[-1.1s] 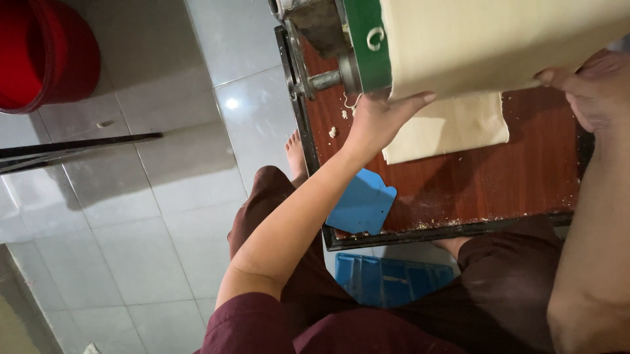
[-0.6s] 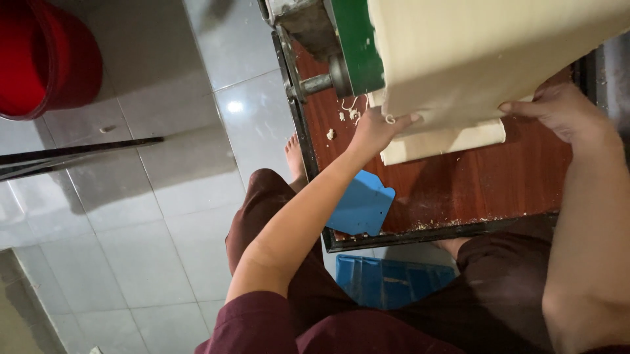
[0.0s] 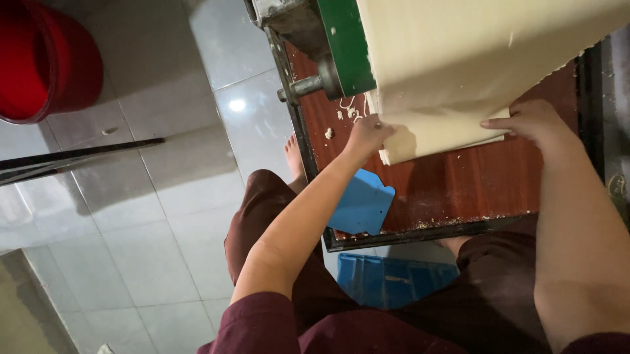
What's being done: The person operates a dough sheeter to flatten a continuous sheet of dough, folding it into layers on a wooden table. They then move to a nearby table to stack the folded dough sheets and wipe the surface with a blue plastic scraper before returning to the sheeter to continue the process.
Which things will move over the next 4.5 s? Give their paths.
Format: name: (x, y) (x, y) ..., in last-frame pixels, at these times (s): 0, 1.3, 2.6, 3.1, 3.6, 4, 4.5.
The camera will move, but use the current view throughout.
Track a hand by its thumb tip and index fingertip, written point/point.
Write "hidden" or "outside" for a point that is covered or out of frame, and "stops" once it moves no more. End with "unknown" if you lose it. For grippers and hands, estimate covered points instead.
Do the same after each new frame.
pale dough sheet: (453, 84) (460, 60) (449, 82) (448, 81) (451, 65) (452, 64) (454, 69)
left hand: (393, 130)/(384, 132) (415, 96)/(414, 112) (400, 156)/(384, 150) (386, 152)/(381, 149) (410, 92)/(383, 73) (419, 89)/(401, 104) (413, 92)/(411, 78)
right hand: (481, 127)/(506, 124) (555, 51)/(569, 34) (476, 125)/(510, 112) (480, 126)/(509, 124) (532, 42)/(563, 13) (619, 25)/(609, 44) (531, 62)/(540, 64)

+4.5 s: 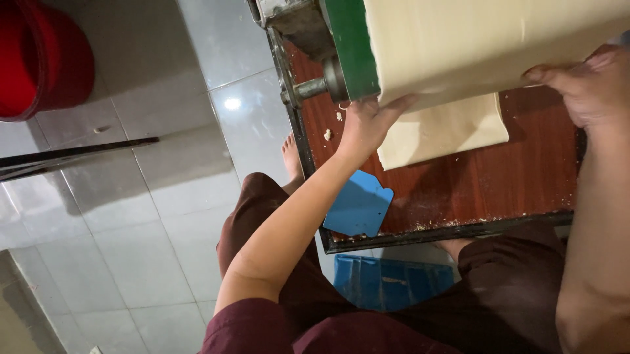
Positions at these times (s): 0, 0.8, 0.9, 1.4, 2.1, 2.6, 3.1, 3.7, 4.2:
pale dough sheet: (453, 74) (448, 85) (447, 86) (444, 86) (456, 66) (457, 74) (454, 85) (449, 92) (451, 80)
left hand: (413, 96)/(411, 82) (392, 151)/(387, 149) (380, 158)/(383, 156) (394, 153)/(369, 147) (423, 94)/(388, 112) (412, 97)/(410, 88) (408, 136)/(385, 142) (399, 161)/(387, 164) (402, 117)/(358, 85)
right hand: (528, 68)/(537, 69) (476, 121)/(506, 116) (473, 127)/(509, 124) (473, 131)/(527, 94) (585, 36)/outside (538, 71)/(551, 58) (499, 106)/(528, 114) (478, 136)/(520, 132) (538, 61)/(577, 33)

